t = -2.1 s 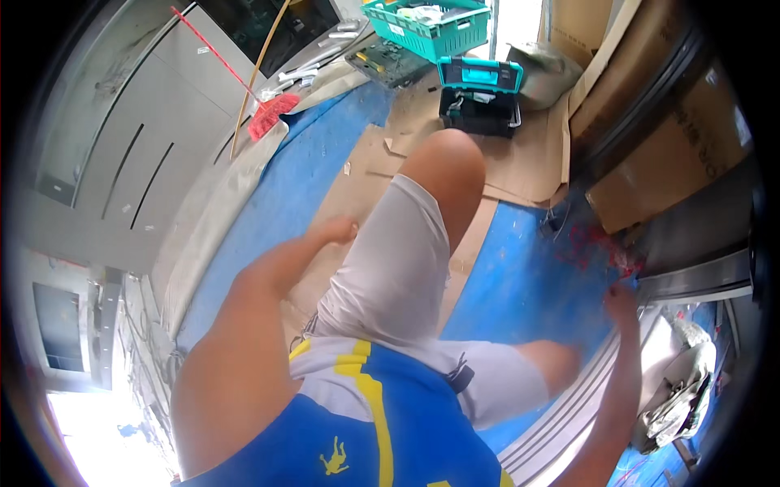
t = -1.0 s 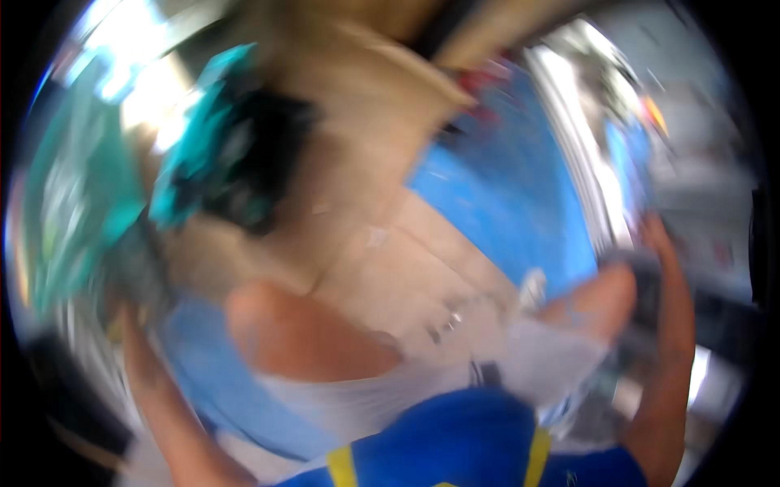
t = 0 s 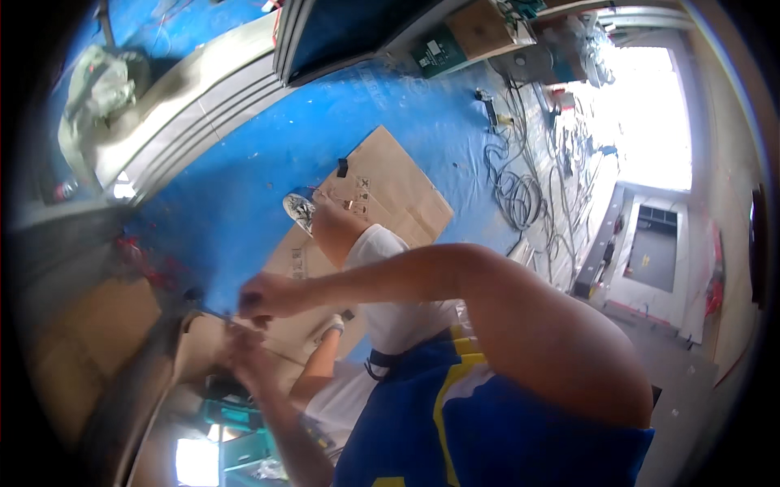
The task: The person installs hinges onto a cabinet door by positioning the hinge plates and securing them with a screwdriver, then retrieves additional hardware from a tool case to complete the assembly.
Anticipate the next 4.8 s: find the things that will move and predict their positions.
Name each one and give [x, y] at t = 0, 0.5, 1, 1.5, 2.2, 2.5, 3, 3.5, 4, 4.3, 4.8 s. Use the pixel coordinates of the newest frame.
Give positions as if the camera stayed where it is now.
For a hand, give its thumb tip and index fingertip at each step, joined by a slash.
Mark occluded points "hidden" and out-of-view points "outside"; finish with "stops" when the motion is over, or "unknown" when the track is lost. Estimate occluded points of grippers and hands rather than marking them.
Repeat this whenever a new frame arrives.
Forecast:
round metal floor fan: [526, 63] [526, 63] [526, 63] [526, 63] [526, 63] [527, 56] [518, 60] [517, 56] [524, 86] [530, 94] [531, 92]
small metal hex key: hidden [411, 246] [524, 189] [563, 169] hidden hidden hidden hidden hidden hidden hidden
left hand: [229, 346]/[239, 329] [384, 254]/[394, 250] [477, 206]/[481, 220] [365, 194]/[366, 207] [499, 84]/[500, 93] [493, 151]/[503, 155] [536, 197]/[542, 202] [523, 206]/[524, 205] [521, 168]/[529, 173] [525, 155]/[533, 161] [538, 118]/[544, 127]
right hand: [242, 319]/[250, 317] [409, 267]/[403, 255] [514, 243]/[509, 237] [561, 168]/[559, 167] [556, 114]/[560, 111] [534, 67]/[543, 59] [533, 62]/[537, 47] [532, 70]/[536, 59] [535, 102]/[540, 95] [539, 112]/[545, 105] [534, 105]/[542, 97]

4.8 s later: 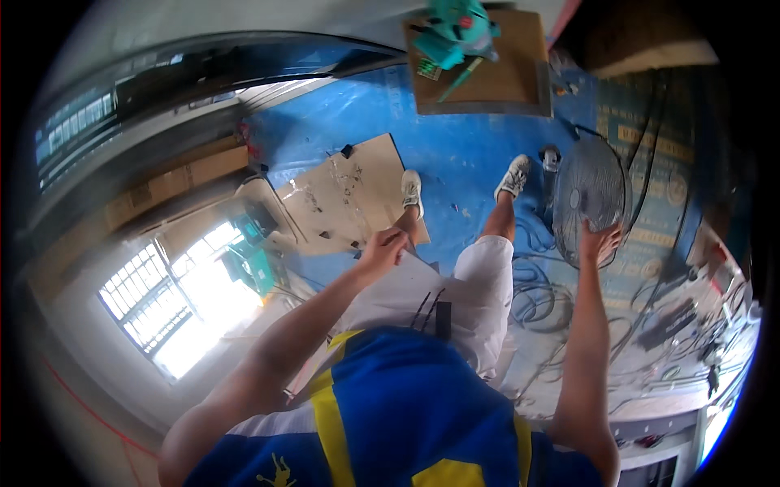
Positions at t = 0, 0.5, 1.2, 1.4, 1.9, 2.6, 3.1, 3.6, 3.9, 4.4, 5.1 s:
small metal hex key: hidden hidden [274, 173] [272, 168] hidden hidden hidden [313, 118] hidden hidden hidden
small black door fitting: hidden [347, 239] [265, 216] [251, 212] hidden hidden hidden [298, 107] hidden hidden hidden
left hand: [405, 234]/[405, 247] [337, 224]/[349, 228] [274, 230]/[276, 223] [252, 216]/[254, 214] [208, 222]/[214, 222] [179, 199]/[183, 199] [225, 148]/[229, 147] [296, 110]/[297, 110] [327, 105]/[330, 105] [345, 116]/[354, 109] [357, 108]/[366, 104]
right hand: [586, 222]/[618, 223] [342, 230]/[348, 238] [281, 173]/[290, 172] [280, 169]/[287, 166] [230, 194]/[236, 196] [207, 213]/[214, 216] [196, 190]/[197, 195] [313, 122]/[316, 126] [351, 118]/[356, 119] [337, 117]/[342, 119] [332, 123]/[336, 126]

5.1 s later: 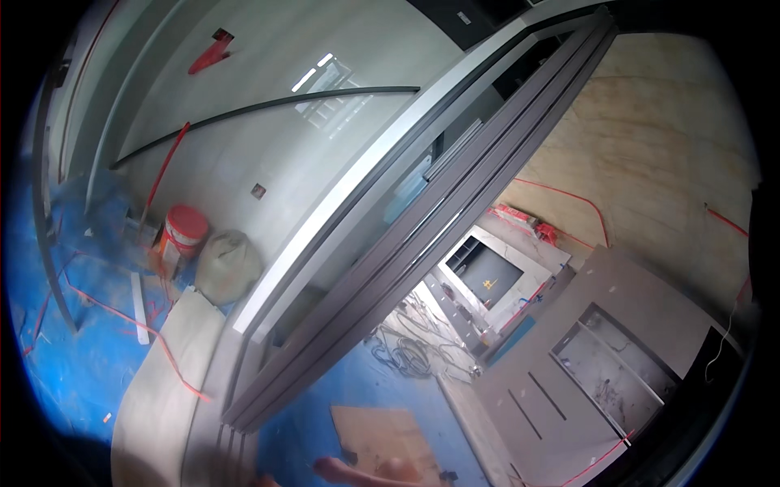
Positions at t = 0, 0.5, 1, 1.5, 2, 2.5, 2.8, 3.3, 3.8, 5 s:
small black door fitting: hidden hidden hidden [253, 486] [249, 465] [254, 469] [257, 471] [261, 474] outside [286, 486]
small clear plastic wrapper: hidden hidden hidden hidden [286, 454] [276, 451] [280, 452] [286, 454] [305, 441] [305, 441]
left hand: [271, 481]/[262, 474] outside outside outside/[255, 485] [256, 464]/[256, 462] [250, 460]/[249, 465] [264, 460]/[266, 467] [269, 474]/[269, 476] outside [276, 485]/[283, 481]
right hand: [314, 469]/[316, 470] [320, 465]/[323, 466] [317, 454]/[315, 455] [281, 462]/[281, 457] [257, 459]/[259, 460] [259, 461]/[264, 463] [268, 467]/[271, 468] [270, 469]/[276, 470] [308, 445]/[310, 444] [284, 476]/[288, 477]

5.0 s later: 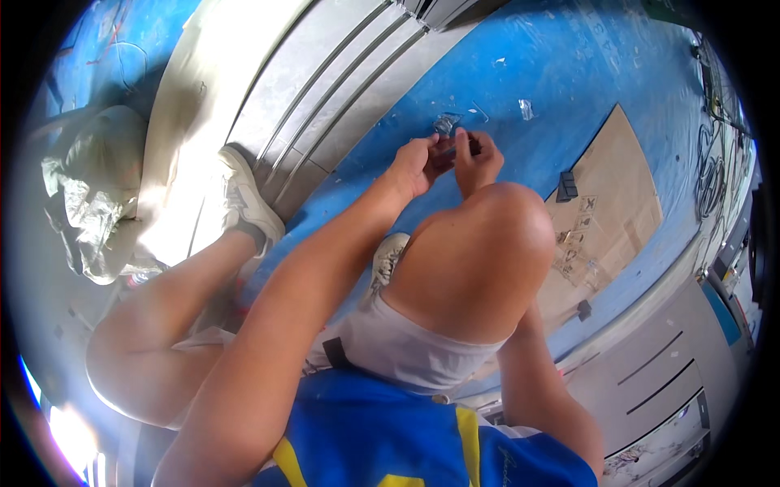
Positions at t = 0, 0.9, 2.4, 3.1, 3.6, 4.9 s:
small metal hex key: [479, 113] [479, 113] hidden hidden hidden [430, 51]
small black door fitting: [446, 146] [447, 137] [425, 109] [436, 95] [430, 90] [417, 45]
small clear hardware bag: [444, 125] [447, 128] [453, 143] stops
left hand: [437, 134]/[451, 136] [434, 125]/[444, 132] [430, 113]/[432, 108] [431, 77]/[442, 84] [438, 80]/[441, 90] [434, 36]/[428, 41]
right hand: [458, 130]/[464, 136] [458, 130]/[461, 133] [467, 108]/[470, 107] [453, 88]/[449, 92] [460, 91]/[459, 97] [425, 41]/[417, 42]

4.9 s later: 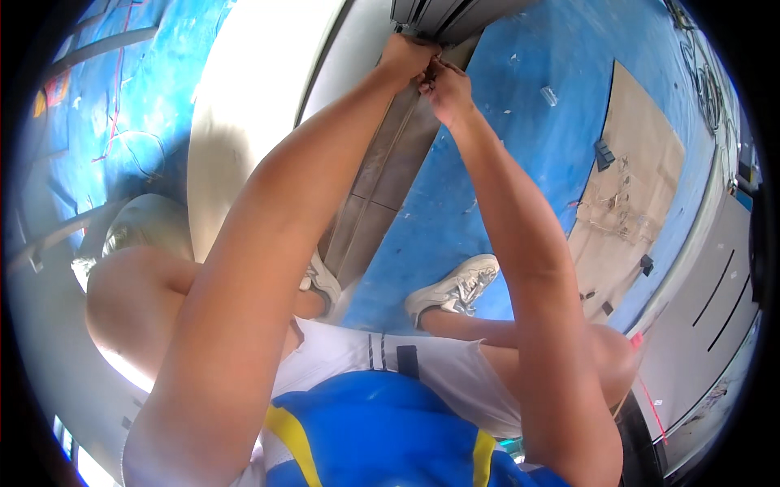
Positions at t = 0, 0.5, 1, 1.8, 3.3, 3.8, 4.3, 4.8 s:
left hand: [439, 50]/[434, 57] [438, 48]/[431, 53] [438, 56]/[431, 53] [431, 62]/[426, 63] [431, 56]/[423, 57] [435, 58]/[426, 53] [432, 53]/[428, 53] [429, 54]/[418, 50]
right hand: [433, 58]/[425, 61] [423, 68]/[414, 68] [425, 71]/[421, 77] [426, 70]/[420, 74] [417, 71]/[410, 77] [427, 67]/[421, 74] [425, 68]/[421, 73] [424, 67]/[415, 75]

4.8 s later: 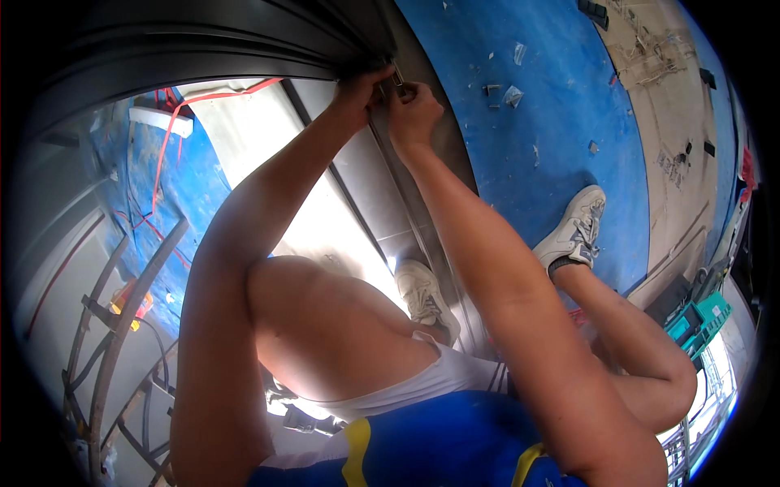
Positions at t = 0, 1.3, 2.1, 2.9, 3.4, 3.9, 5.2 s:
left hand: [391, 68]/[381, 72] [392, 64]/[386, 69] [386, 65]/[379, 69] [400, 67]/[397, 68] [384, 60]/[392, 69] [388, 60]/[384, 68] [386, 67]/[386, 71]
right hand: [399, 83]/[401, 92] [402, 79]/[395, 89] [400, 81]/[393, 92] [405, 73]/[402, 80] [406, 76]/[394, 84] [392, 76]/[400, 71] [396, 78]/[389, 80]

